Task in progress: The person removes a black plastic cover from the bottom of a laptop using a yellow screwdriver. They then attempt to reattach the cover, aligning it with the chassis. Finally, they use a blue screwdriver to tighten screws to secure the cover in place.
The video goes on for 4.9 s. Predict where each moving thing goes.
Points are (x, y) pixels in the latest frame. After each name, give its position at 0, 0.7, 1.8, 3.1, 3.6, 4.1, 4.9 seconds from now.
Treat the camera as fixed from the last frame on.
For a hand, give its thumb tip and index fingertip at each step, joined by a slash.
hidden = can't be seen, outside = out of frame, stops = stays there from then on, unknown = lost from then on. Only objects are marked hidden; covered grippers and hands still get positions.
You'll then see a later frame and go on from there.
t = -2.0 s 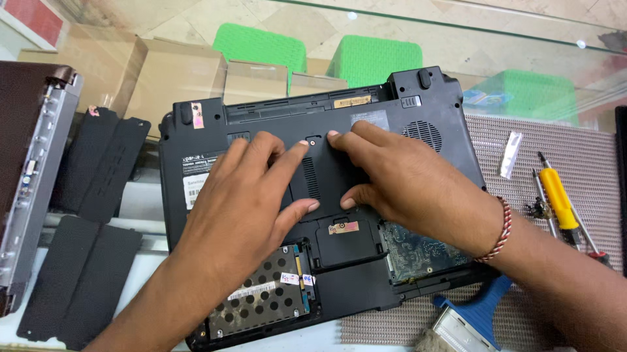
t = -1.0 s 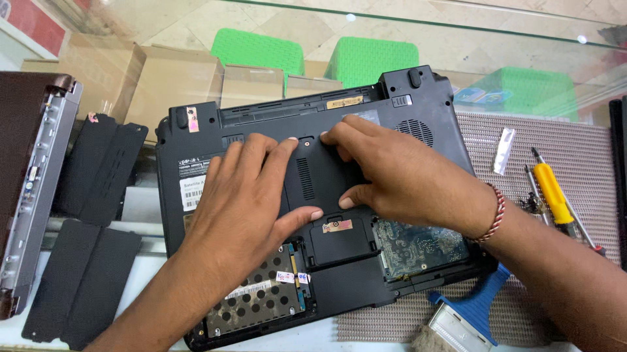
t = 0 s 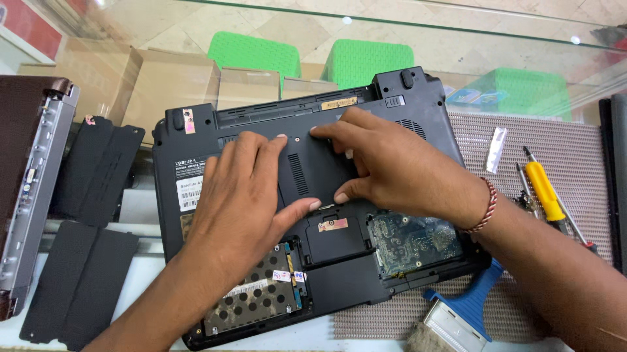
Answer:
left hand: (317, 208)/(282, 145) (303, 192)/(289, 143) (282, 170)/(289, 141) (297, 190)/(287, 146) (310, 204)/(290, 149) (314, 210)/(290, 153) (312, 216)/(290, 151)
right hand: (340, 205)/(315, 137) (327, 183)/(329, 151) (330, 156)/(331, 136) (330, 167)/(326, 140) (328, 166)/(325, 141) (335, 202)/(315, 140) (334, 207)/(307, 143)

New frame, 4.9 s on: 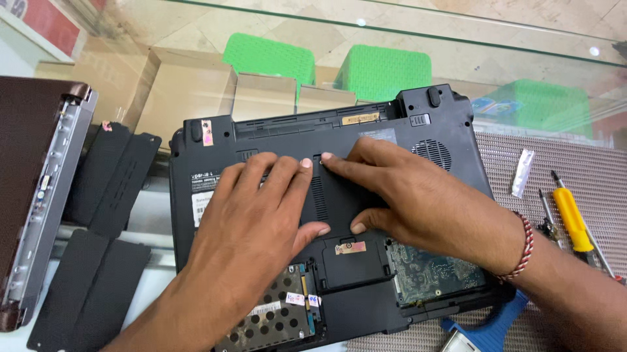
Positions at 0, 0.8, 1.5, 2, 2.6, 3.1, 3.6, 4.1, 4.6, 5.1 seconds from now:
yellow screwdriver: (571, 218) (571, 218) (571, 218) (571, 218) (571, 218) (571, 218) (571, 218) (571, 218) (583, 221) outside
left hand: (325, 235)/(306, 168) (324, 239)/(307, 168) (326, 241)/(300, 170) (325, 243)/(298, 173) (327, 247)/(296, 175) (323, 242)/(301, 178) (320, 241)/(315, 177) (327, 242)/(328, 178) (317, 236)/(327, 179) (303, 226)/(311, 187)
right hand: (350, 229)/(324, 160) (347, 233)/(323, 160) (347, 203)/(326, 160) (338, 208)/(322, 166) (334, 210)/(324, 168) (348, 196)/(318, 167) (362, 166)/(332, 132) outside (610, 276)/(616, 247) outside

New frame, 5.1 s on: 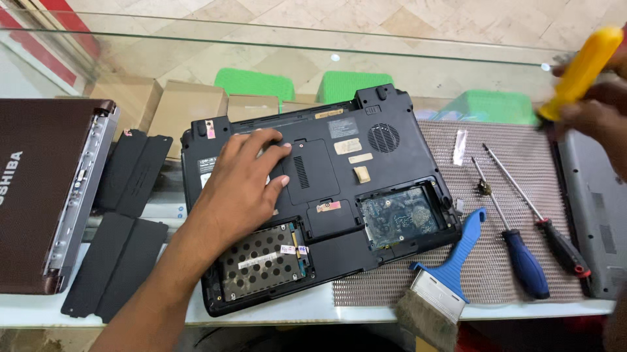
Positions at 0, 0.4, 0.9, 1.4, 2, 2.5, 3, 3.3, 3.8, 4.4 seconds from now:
yellow screwdriver: (580, 75) (331, 85) (317, 98) (316, 96) (306, 105) (308, 107) (309, 107) (307, 100) stops
left hand: (284, 184)/(288, 154) (280, 175)/(284, 156) (283, 176)/(287, 152) (283, 176)/(287, 153) (328, 129)/(314, 115) (317, 129)/(313, 119) (314, 129)/(321, 118) (310, 128)/(316, 110) (309, 150)/(299, 135) (298, 140)/(307, 135)
right hand: (560, 114)/(577, 68) (319, 115)/(319, 15) (317, 119)/(300, 53) (313, 119)/(297, 61) (276, 83)/(340, 90) (276, 92)/(345, 92) (289, 88)/(324, 80) (290, 89)/(295, 66) (290, 91)/(313, 82) (299, 102)/(299, 78)

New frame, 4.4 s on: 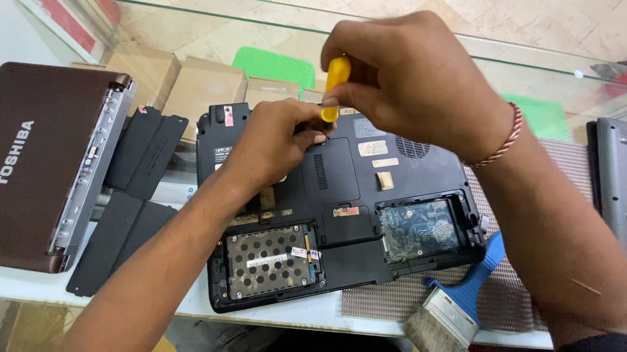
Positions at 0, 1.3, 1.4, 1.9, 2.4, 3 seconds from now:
yellow screwdriver: (334, 93) (314, 77) (310, 82) (366, 95) (625, 252) (536, 281)
left hand: (322, 139)/(331, 134) (320, 135)/(328, 127) (322, 139)/(326, 129) (313, 131)/(330, 124) (335, 163)/(343, 133) (330, 147)/(344, 121)
right hand: (331, 101)/(334, 75) (296, 114)/(325, 64) (334, 105)/outside (354, 96)/(392, 74) outside (531, 300)/(548, 300)

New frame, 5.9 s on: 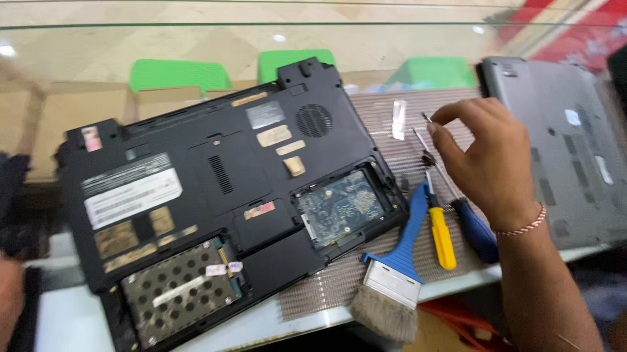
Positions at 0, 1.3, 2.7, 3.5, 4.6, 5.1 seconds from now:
black cover with pink sticker: hidden (337, 204) (339, 215) (345, 215) (347, 214) (347, 205)
right hand: (438, 132)/(438, 130) (381, 192)/(355, 146) (395, 235)/(374, 198) (398, 228)/(374, 194) (404, 237)/(383, 189) (404, 226)/(379, 185)

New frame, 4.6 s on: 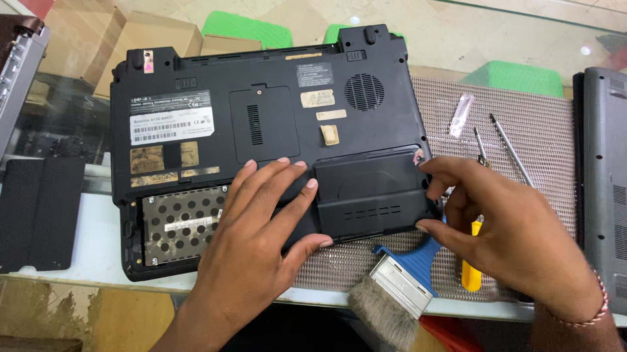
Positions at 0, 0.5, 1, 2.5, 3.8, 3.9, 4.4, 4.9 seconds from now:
black cover with pink sticker: (373, 193) (376, 184) (376, 186) (375, 189) (337, 267) (294, 271) (194, 241) (177, 229)
left hand: (332, 243)/(317, 190) (310, 221)/(318, 183) (320, 221)/(318, 169) (347, 242)/(328, 170) outside/(309, 320) outside/(270, 304) (163, 308)/(193, 287) (82, 295)/(82, 277)
right hand: (430, 236)/(421, 178) (434, 225)/(418, 173) (436, 225)/(410, 174) (429, 228)/(417, 196) (359, 227)/(345, 213) (317, 238)/(302, 228) (229, 293)/(176, 208) (207, 273)/(171, 202)

